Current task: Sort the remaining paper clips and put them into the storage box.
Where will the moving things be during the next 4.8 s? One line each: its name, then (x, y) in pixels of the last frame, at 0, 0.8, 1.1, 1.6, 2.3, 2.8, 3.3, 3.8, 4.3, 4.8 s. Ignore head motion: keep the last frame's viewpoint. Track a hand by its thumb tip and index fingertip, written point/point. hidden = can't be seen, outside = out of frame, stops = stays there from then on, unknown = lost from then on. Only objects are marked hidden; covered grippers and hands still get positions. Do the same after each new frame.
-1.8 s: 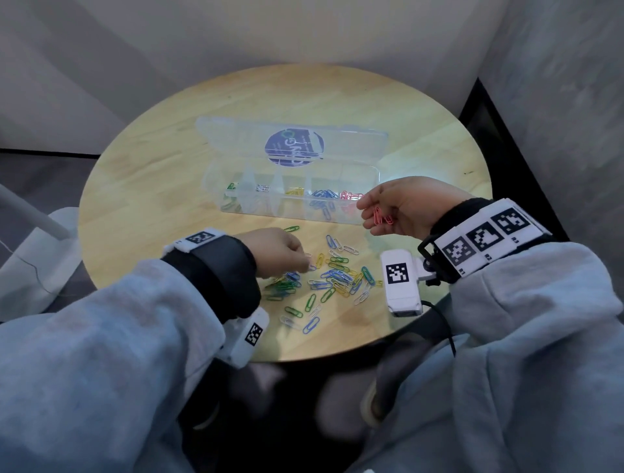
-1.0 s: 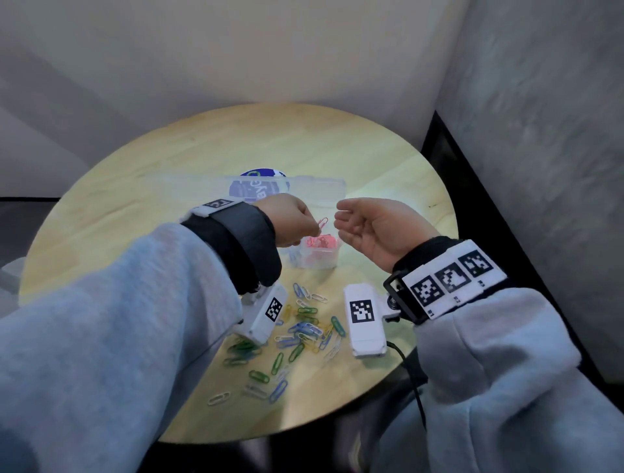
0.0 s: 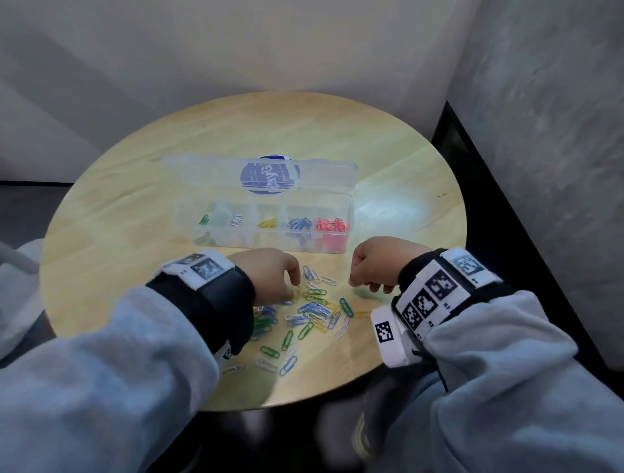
left hand: (295, 292)/(300, 283) (315, 294)/(316, 289) (304, 297)/(317, 288) (295, 275)/(297, 273) (234, 260)/(251, 264) (245, 266)/(257, 274) (251, 288)/(249, 291) (262, 330)/(267, 316) (259, 325)/(261, 317) (260, 323)/(256, 320)
right hand: (352, 280)/(357, 280) (353, 283)/(351, 291) (354, 272)/(350, 279) (331, 293)/(335, 289) (320, 317)/(293, 323) (304, 335)/(294, 336) (293, 338)/(282, 336) (304, 332)/(290, 331) (297, 338)/(297, 338) (309, 305)/(313, 297)

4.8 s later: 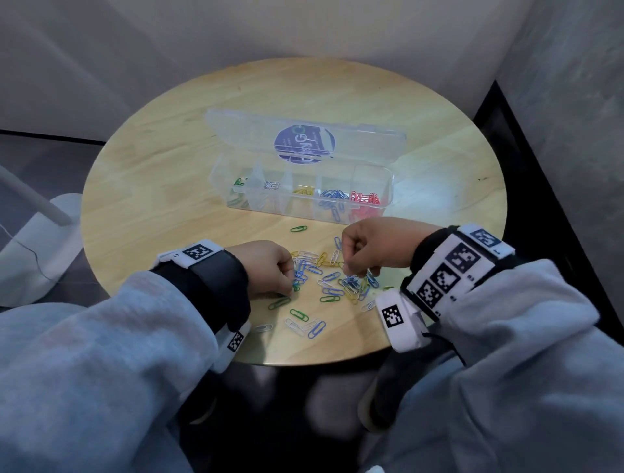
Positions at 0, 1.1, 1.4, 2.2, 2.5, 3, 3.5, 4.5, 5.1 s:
bunch of green paper clips: hidden (254, 246) hidden hidden hidden hidden hidden (267, 263) hidden
left hand: (290, 287)/(287, 283) (278, 236)/(281, 239) (281, 272)/(274, 268) (273, 284)/(267, 276) (280, 285)/(272, 276) (265, 284)/(272, 285) (272, 294)/(273, 290) (276, 259)/(266, 253) (284, 269)/(282, 269)
right hand: (342, 273)/(348, 265) (339, 296)/(334, 303) (342, 252)/(347, 251) (341, 263)/(349, 267) (339, 280)/(342, 274) (345, 286)/(341, 282) (330, 251)/(333, 244) (323, 242)/(326, 240) (302, 303)/(310, 295)

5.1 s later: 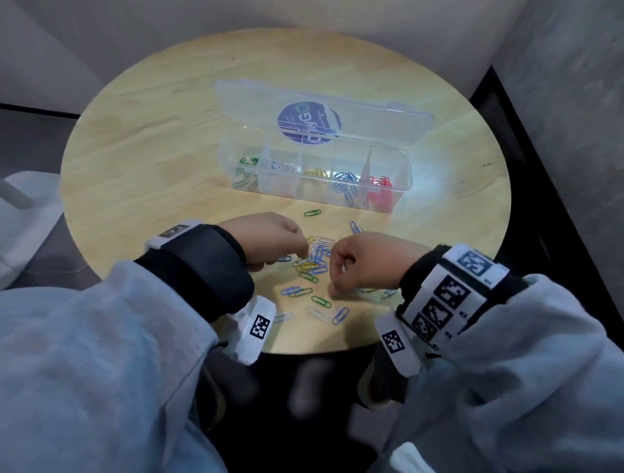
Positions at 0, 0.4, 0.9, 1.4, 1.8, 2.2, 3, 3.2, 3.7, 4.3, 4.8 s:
bunch of green paper clips: hidden hidden hidden hidden (254, 230) (259, 225) (268, 216) (271, 214) (250, 198) (187, 139) (229, 133)
bunch of green paper clips: (368, 240) (370, 243) (373, 247) hidden hidden hidden (365, 227) (357, 219) (353, 225) (299, 152) (247, 166)
left hand: (307, 255)/(305, 255) (296, 280)/(306, 273) (292, 281)/(305, 274) (289, 257)/(279, 249) (271, 230)/(270, 213) (299, 280)/(298, 280) (315, 234)/(306, 232) (291, 202)/(287, 200) (259, 183)/(262, 174) (171, 123)/(199, 112) (205, 100)/(236, 103)
right hand: (327, 290)/(336, 281) (331, 293)/(329, 290) (349, 241)/(348, 235) (321, 217)/(333, 220) (326, 224)/(311, 215) (336, 235)/(330, 227) (342, 220)/(342, 211) (340, 213)/(328, 210) (346, 215)/(326, 209) (297, 152)/(274, 137) (269, 134)/(250, 124)

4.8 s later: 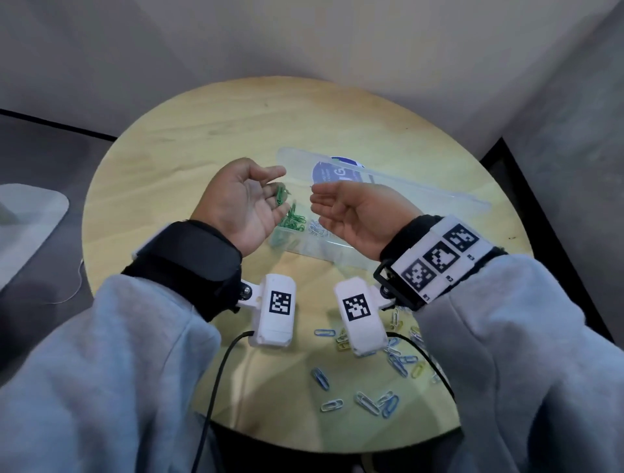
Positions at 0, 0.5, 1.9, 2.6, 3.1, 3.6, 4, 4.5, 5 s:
bunch of green paper clips: (283, 197) (296, 227) stops
bunch of white paper clips: hidden hidden (376, 300) hidden hidden (355, 283) (349, 267) hidden hidden
bunch of white paper clips: hidden hidden hidden hidden (409, 310) (416, 295) (427, 299) hidden hidden
left hand: (273, 171)/(295, 170) (313, 209)/(320, 212) (362, 306)/(382, 306) (357, 323)/(373, 309) (356, 325)/(353, 318) (364, 275)/(366, 273) (357, 248)/(373, 260) (364, 328)/(354, 321) (350, 337)/(346, 334)
right hand: (329, 206)/(307, 191) (414, 289)/(405, 289) (427, 311)/(436, 319) (417, 322)/(416, 319) (416, 310)/(418, 314) (416, 290)/(405, 291) (405, 286)/(409, 294) (401, 336)/(381, 314) (382, 332)/(391, 328)

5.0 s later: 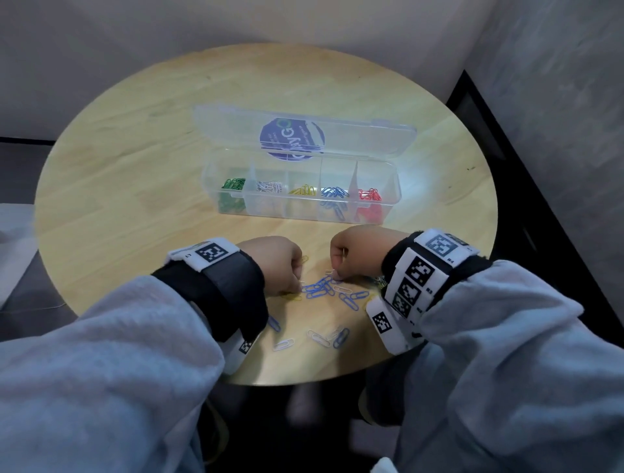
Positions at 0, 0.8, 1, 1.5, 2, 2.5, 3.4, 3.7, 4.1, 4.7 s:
bunch of white paper clips: hidden (264, 242) hidden hidden hidden (269, 255) (289, 285) (295, 295) (295, 266) hidden
bunch of white paper clips: hidden hidden hidden hidden (370, 261) hidden hidden (426, 283) hidden hidden
left hand: (301, 283)/(292, 279) (274, 234)/(270, 225) (295, 265)/(290, 256) (296, 334)/(287, 321) (296, 318)/(290, 317) (287, 246)/(279, 235) (321, 336)/(317, 331) (314, 298)/(313, 289) (309, 264)/(300, 252) (321, 274)/(321, 273)
right hand: (332, 273)/(338, 268) (335, 259)/(335, 249) (323, 261)/(330, 253) (336, 260)/(341, 257) (364, 248)/(355, 261) (348, 285)/(348, 281) (407, 274)/(390, 279) (412, 274)/(405, 281) (403, 298)/(418, 287) (384, 300)/(391, 291)

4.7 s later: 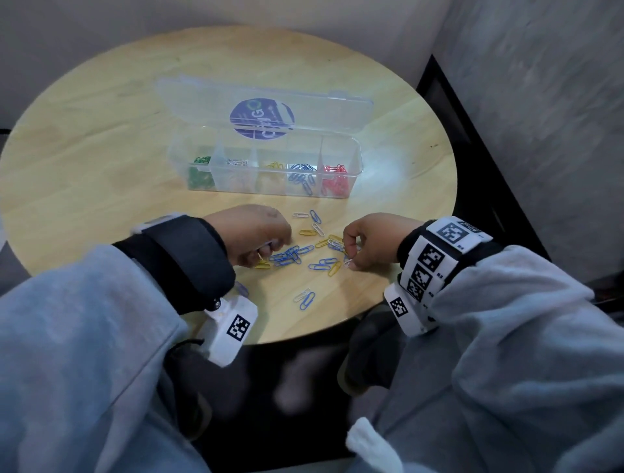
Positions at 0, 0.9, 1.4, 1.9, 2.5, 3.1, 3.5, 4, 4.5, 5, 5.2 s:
bunch of white paper clips: hidden hidden (252, 197) hidden hidden (281, 200) hidden hidden hidden (173, 159) (178, 149)
bunch of white paper clips: hidden hidden (355, 197) (360, 223) (355, 212) (350, 201) (367, 189) (364, 196) (344, 191) (284, 167) (266, 150)
left hand: (286, 241)/(284, 238) (298, 265)/(287, 263) (268, 185)/(257, 179) (291, 216)/(296, 207) (302, 215)/(299, 209) (284, 190)/(287, 185) (324, 213)/(317, 205) (320, 225)/(316, 220) (290, 213)/(288, 208) (184, 144)/(179, 141) (181, 122)/(191, 123)
right hand: (349, 266)/(354, 257) (343, 239)/(352, 235) (347, 194)/(335, 192) (318, 211)/(342, 211) (332, 245)/(335, 244) (338, 191)/(342, 196) (347, 163)/(357, 178) (335, 180)/(349, 191) (318, 174)/(328, 187) (289, 156)/(265, 150) (277, 138)/(254, 132)

